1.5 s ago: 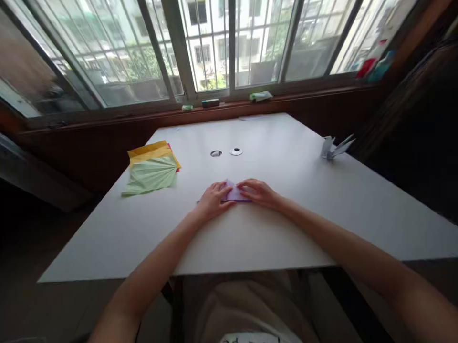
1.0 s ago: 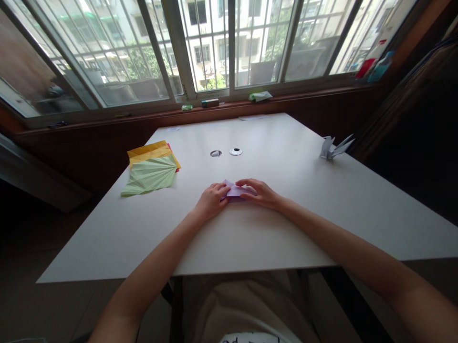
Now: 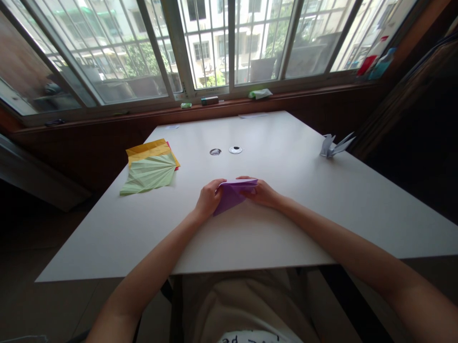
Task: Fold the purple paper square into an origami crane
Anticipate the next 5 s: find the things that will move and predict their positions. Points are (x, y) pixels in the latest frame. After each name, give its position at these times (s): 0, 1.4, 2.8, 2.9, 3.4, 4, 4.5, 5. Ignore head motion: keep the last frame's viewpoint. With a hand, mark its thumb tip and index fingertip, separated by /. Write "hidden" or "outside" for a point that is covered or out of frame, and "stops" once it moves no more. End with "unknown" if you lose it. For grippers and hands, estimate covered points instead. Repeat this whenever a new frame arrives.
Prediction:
left hand: (222, 186)/(228, 181) (218, 191)/(227, 183) (219, 191)/(227, 182) (219, 191)/(227, 182) (219, 192)/(228, 184) (219, 194)/(229, 183) (231, 191)/(232, 180) (225, 182)/(232, 178)

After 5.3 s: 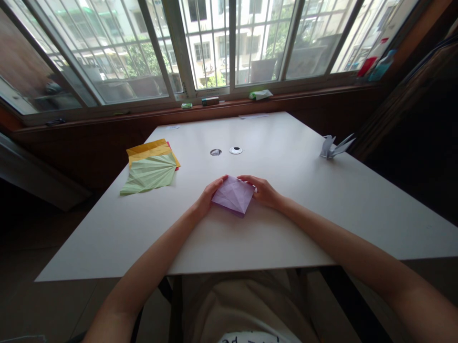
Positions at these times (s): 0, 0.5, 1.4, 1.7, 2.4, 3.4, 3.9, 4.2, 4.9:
left hand: (222, 180)/(229, 176) (217, 178)/(221, 173) (224, 182)/(224, 174) (229, 187)/(228, 175) (224, 188)/(224, 175) stops
right hand: (248, 190)/(237, 180) (246, 188)/(238, 179) (248, 188)/(238, 181) (247, 190)/(237, 182) (244, 194)/(235, 185) (240, 197)/(234, 183) (244, 192)/(235, 183) (245, 190)/(236, 184) (246, 188)/(236, 185)

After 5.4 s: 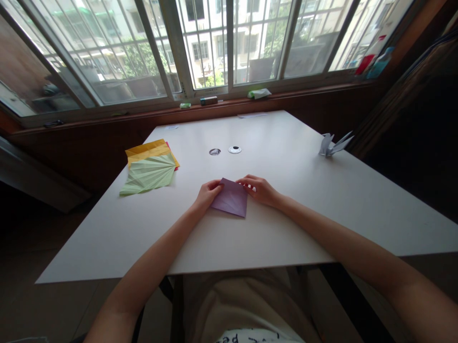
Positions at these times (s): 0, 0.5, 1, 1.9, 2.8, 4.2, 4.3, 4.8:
purple origami paper: (230, 198) (231, 199) (230, 199) (231, 200) (231, 200) (233, 192) (233, 191) (235, 185)
right hand: (246, 186)/(236, 185) (246, 188)/(236, 186) (245, 188)/(236, 187) (245, 189)/(237, 188) (244, 189)/(237, 189) (245, 181)/(244, 182) (246, 181)/(243, 180) (251, 176)/(247, 174)

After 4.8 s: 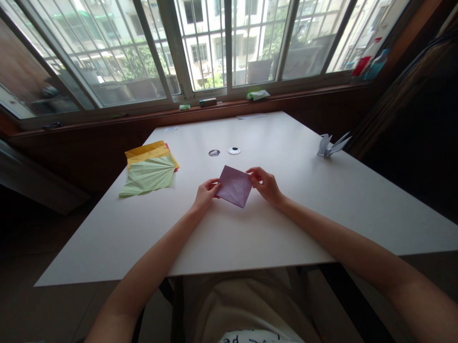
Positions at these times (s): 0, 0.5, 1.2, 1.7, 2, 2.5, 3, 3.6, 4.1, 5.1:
left hand: (223, 184)/(222, 179) (223, 184)/(224, 179) (231, 191)/(227, 177) (230, 190)/(229, 183) (230, 189)/(230, 185) (228, 187)/(227, 187) (226, 184)/(228, 186) (226, 183)/(228, 186) (225, 183)/(227, 186) (222, 181)/(224, 184)
right hand: (250, 176)/(246, 175) (253, 173)/(248, 173) (254, 175)/(249, 174) (254, 175)/(248, 175) (253, 176)/(247, 176) (250, 176)/(246, 176) (249, 178)/(245, 178) (249, 179)/(244, 180) (247, 176)/(244, 180) (241, 186)/(238, 179)

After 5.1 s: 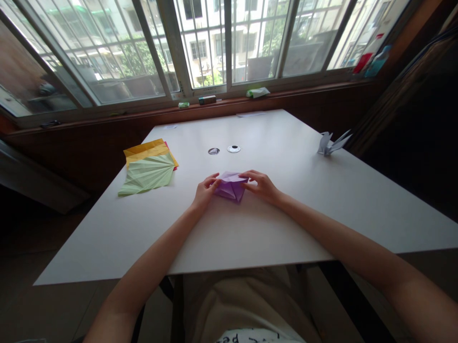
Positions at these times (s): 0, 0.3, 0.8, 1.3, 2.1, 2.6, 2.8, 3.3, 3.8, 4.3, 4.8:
left hand: (221, 179)/(223, 183) (224, 183)/(226, 186) (223, 191)/(229, 185) (227, 194)/(235, 195) (230, 196)/(237, 194) (232, 197)/(237, 195) (231, 197)/(237, 196) (231, 198)/(238, 195) (231, 198)/(238, 194) (231, 198)/(238, 189) (231, 197)/(234, 177)

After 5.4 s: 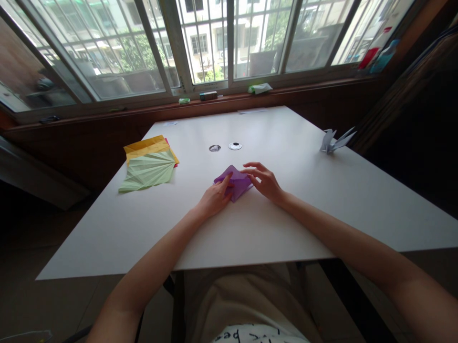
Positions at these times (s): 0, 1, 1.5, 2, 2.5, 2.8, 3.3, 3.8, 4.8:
right hand: (249, 175)/(241, 174) (249, 177)/(243, 179) (249, 178)/(242, 179) (248, 179)/(242, 180) (248, 179)/(242, 180) (248, 179)/(241, 180) (248, 179)/(241, 180) (247, 179)/(240, 179) (241, 188)/(237, 181)

